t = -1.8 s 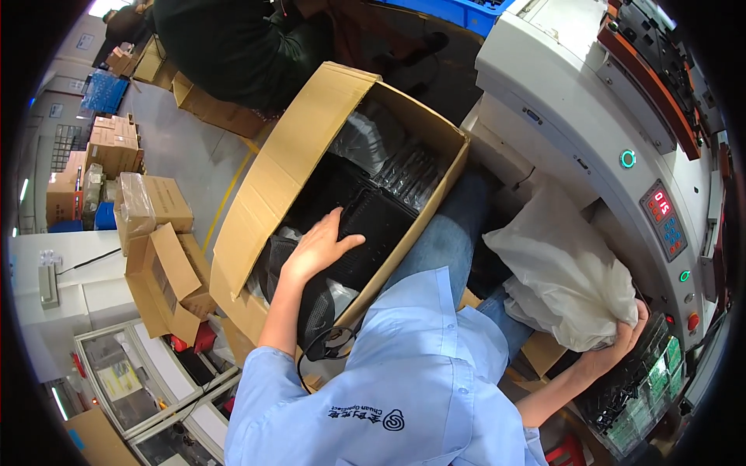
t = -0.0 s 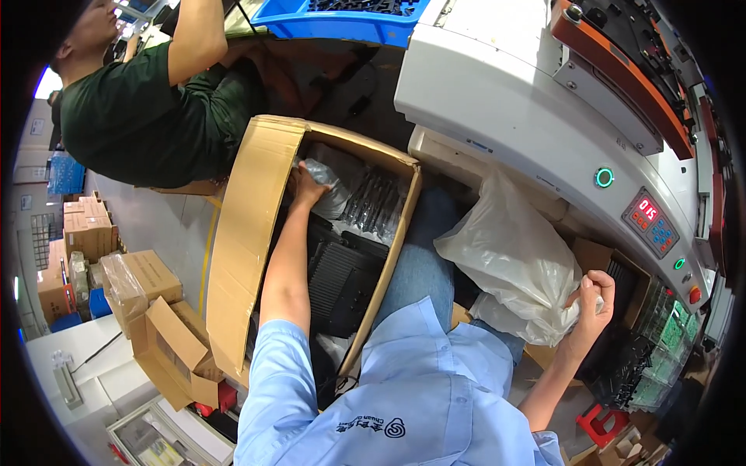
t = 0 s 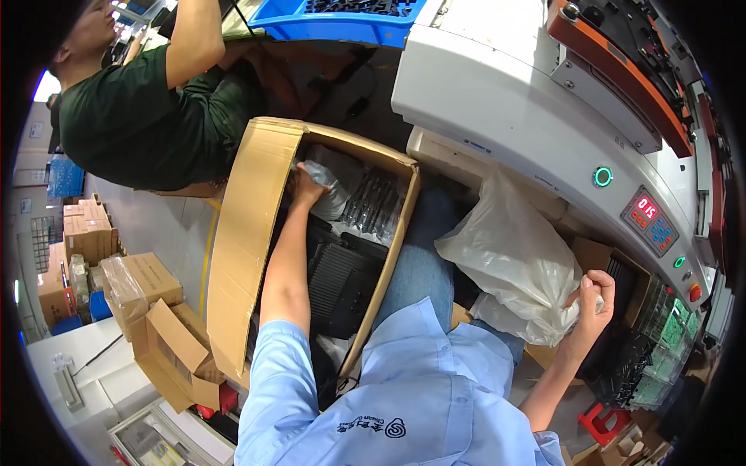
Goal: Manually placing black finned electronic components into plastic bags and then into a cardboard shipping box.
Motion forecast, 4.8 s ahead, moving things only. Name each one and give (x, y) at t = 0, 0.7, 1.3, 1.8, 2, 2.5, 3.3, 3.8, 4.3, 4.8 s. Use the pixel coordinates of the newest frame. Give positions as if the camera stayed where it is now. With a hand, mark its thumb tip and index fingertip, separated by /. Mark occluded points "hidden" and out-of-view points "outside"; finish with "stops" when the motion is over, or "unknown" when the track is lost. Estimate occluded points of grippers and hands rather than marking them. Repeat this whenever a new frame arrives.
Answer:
bunch of crumpled white plastic bags: (519, 266) (516, 272) (507, 292) (545, 319) (545, 311) (591, 309) hidden hidden hidden hidden
translucent white plastic bag: (326, 189) (352, 182) (356, 279) (458, 307) (453, 307) (505, 309) (569, 267) (540, 295) (523, 347) (493, 320)
black finned component: hidden hidden (377, 284) (420, 274) (397, 288) (450, 290) (351, 291) (340, 300) (329, 311) (329, 311)
black finned component: hidden hidden hidden (464, 265) (460, 283) (523, 291) (584, 296) (614, 298) (596, 307) (542, 273)
left hand: (329, 188)/(303, 164) (343, 191)/(357, 163) (303, 283)/(328, 229) (398, 259)/(435, 258) (411, 277)/(427, 275) (406, 273)/(445, 250) (347, 281)/(338, 248) (331, 297)/(303, 259) (416, 292)/(437, 272) (450, 319)/(457, 280)
right hand: (586, 280)/(589, 276) (583, 286)/(586, 281) (478, 301)/(475, 268) (477, 345)/(490, 295) (494, 336)/(502, 295) (539, 333)/(559, 308) (653, 374)/(661, 353) (635, 362)/(637, 325) (613, 374)/(620, 323) (575, 321)/(579, 307)

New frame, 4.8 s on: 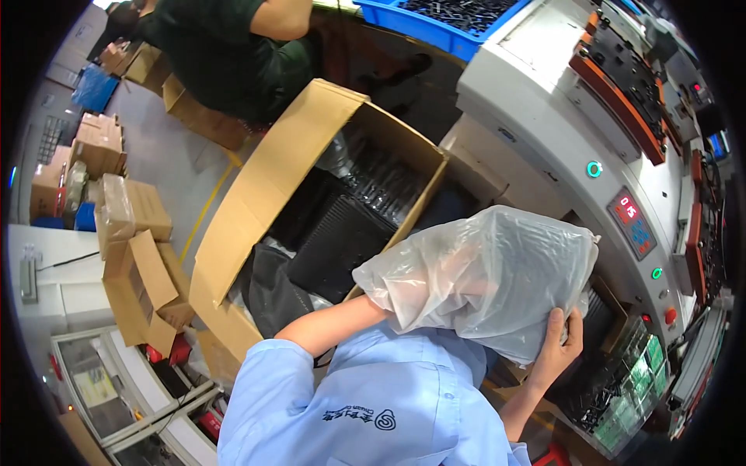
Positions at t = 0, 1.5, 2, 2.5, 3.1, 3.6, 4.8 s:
bunch of crumpled white plastic bags: hidden (558, 336) (561, 334) (559, 327) (559, 320) (567, 329) (525, 284)
translucent white plastic bag: (490, 280) (521, 269) (520, 270) (519, 266) (515, 262) (517, 270) (504, 256)
translucent white plastic bag: (336, 157) (336, 157) (336, 157) (336, 157) (337, 151) (337, 157) (330, 127)
black finned component: (530, 274) (340, 243) stops
left hand: (445, 286)/(458, 252) (315, 225)/(303, 196) (287, 192)/(264, 174) (315, 178)/(292, 157) (336, 153)/(313, 135) (337, 162)/(314, 136) (305, 144)/(306, 113)
right hand: (558, 310)/(562, 302) (616, 316)/(610, 309) (614, 315)/(606, 311) (612, 307)/(605, 304) (611, 298)/(605, 296) (600, 309)/(607, 302) (550, 283)/(548, 281)

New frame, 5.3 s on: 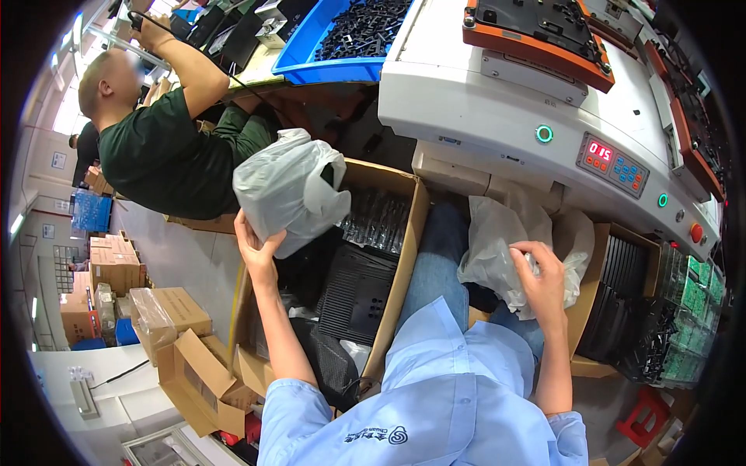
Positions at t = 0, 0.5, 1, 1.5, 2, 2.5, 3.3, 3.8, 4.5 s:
bunch of crumpled white plastic bags: (530, 262) (552, 269) (590, 277) hidden hidden hidden hidden hidden hidden
translucent white plastic bag: (291, 192) (480, 284) (505, 287) (539, 306) (579, 275) (576, 269) (550, 258) (537, 285) (489, 294)
black finned component: hidden (460, 284) (464, 282) (485, 288) (371, 283) (321, 291) stops
black finned component: hidden (515, 276) (529, 278) (596, 317) hidden hidden hidden (582, 289) (560, 288)
left hand: (283, 233)/(254, 205) (417, 273)/(441, 266) (437, 278)/(458, 251) (435, 273)/(458, 263) (333, 283)/(352, 276) (304, 294)/(310, 297) (334, 313)/(318, 298) (427, 252)/(437, 236) (432, 278)/(435, 252)
right hand: (520, 254)/(521, 250) (507, 284)/(507, 269) (535, 299)/(549, 291) (649, 331)/(640, 303) (683, 317)/(676, 295) (671, 313)/(669, 293) (650, 283)/(639, 259) (630, 307)/(616, 274) (606, 301)/(597, 279)

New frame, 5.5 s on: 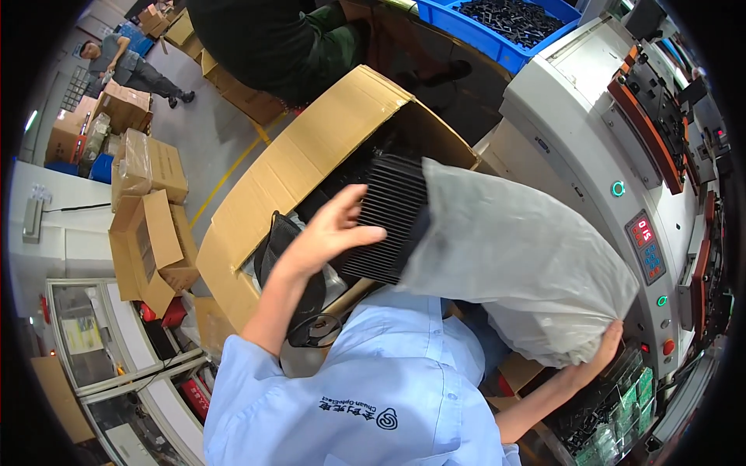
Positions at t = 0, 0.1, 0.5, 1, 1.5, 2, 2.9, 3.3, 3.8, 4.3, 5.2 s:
bunch of crumpled white plastic bags: (554, 336) (561, 338) (557, 336) (518, 339) (518, 312) (519, 287) (556, 278) (516, 234) (87, 323) (32, 231) hidden
translucent white plastic bag: (519, 245) (536, 252) (535, 250) hidden hidden hidden hidden hidden hidden hidden hidden
black finned component: (390, 219) (375, 222) (368, 235) (352, 231) stops
left hand: (379, 235)/(372, 194) (352, 234)/(344, 194) (353, 239)/(346, 202) (501, 337)/(556, 270) (487, 307)/(506, 291) (532, 261)/(537, 261) (518, 326)/(542, 255) (513, 274)/(504, 208) (133, 304)/(131, 291) (84, 222)/(58, 246) (234, 189)/(241, 191)
right hand: (617, 323)/(611, 312) (629, 337)/(627, 323) (628, 342)/(628, 322) (559, 327)/(544, 332) (613, 310)/(602, 312) (505, 304)/(543, 267) (546, 288)/(559, 262) (492, 259)/(533, 237) (436, 250)/(423, 226) (430, 224)/(420, 218) (441, 263)/(440, 265)

